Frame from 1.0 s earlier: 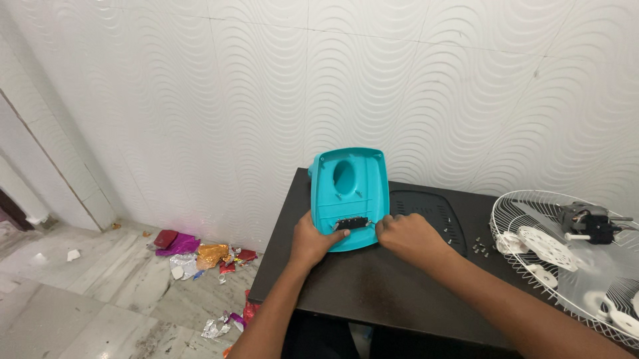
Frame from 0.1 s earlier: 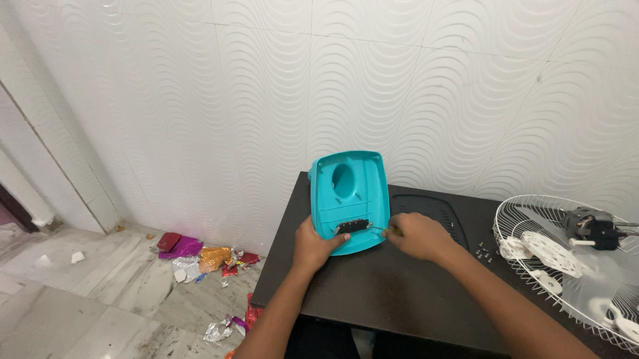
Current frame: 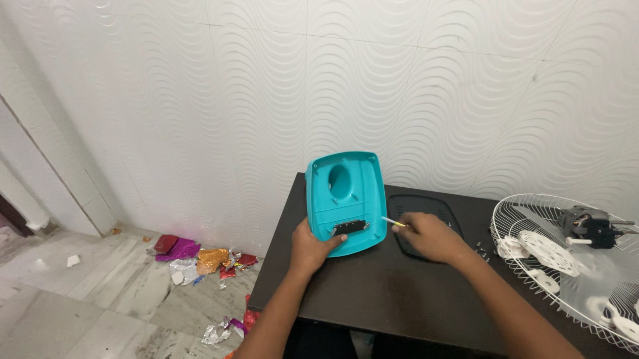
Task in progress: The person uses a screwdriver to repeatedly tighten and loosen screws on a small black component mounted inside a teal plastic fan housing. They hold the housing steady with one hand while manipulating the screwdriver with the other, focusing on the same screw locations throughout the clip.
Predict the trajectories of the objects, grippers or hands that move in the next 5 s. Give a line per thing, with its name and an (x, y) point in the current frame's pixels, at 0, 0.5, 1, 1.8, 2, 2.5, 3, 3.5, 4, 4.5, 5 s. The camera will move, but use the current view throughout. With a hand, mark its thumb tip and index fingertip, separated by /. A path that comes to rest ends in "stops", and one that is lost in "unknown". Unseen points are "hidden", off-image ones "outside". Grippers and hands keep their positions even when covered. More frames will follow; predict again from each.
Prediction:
small yellow-handled screwdriver: (399, 224) (455, 227) (451, 222) (433, 213) (385, 226) (360, 228) (358, 228) (357, 227) (357, 227) (356, 228) (408, 213)
small silver screw: hidden hidden hidden hidden hidden hidden hidden hidden hidden (340, 228) (391, 205)
left hand: (346, 239)/(329, 219) (346, 240)/(324, 210) (340, 234)/(321, 214) stops
right hand: (394, 228)/(401, 230) (448, 236)/(455, 225) (449, 230)/(451, 225) (418, 215)/(419, 211) (366, 232)/(365, 227) (342, 230)/(340, 225) (342, 232)/(341, 226) (342, 228)/(340, 226) (344, 227)/(343, 225) (344, 229)/(345, 226) (393, 206)/(392, 206)

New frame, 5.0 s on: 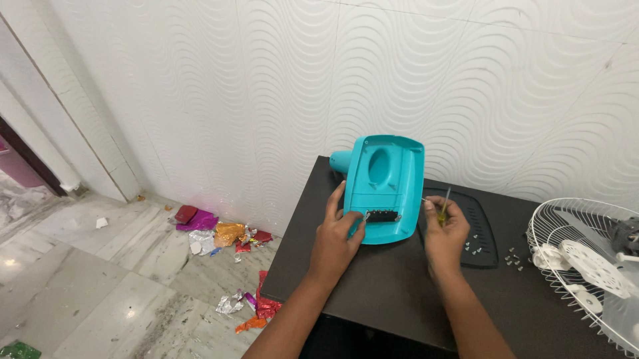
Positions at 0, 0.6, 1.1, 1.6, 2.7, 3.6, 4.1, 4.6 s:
small yellow-handled screwdriver: (443, 209) (392, 221) (390, 219) (378, 217) (378, 222) (378, 222) (381, 223) (473, 212)
small silver screw: (424, 199) (368, 218) (368, 217) hidden hidden hidden hidden (445, 203)
right hand: (427, 201)/(426, 201) (373, 220)/(372, 217) (371, 220)/(372, 216) (371, 219)/(373, 212) (368, 225)/(370, 215) (371, 226)/(372, 215) (371, 222)/(374, 217) (447, 207)/(449, 202)

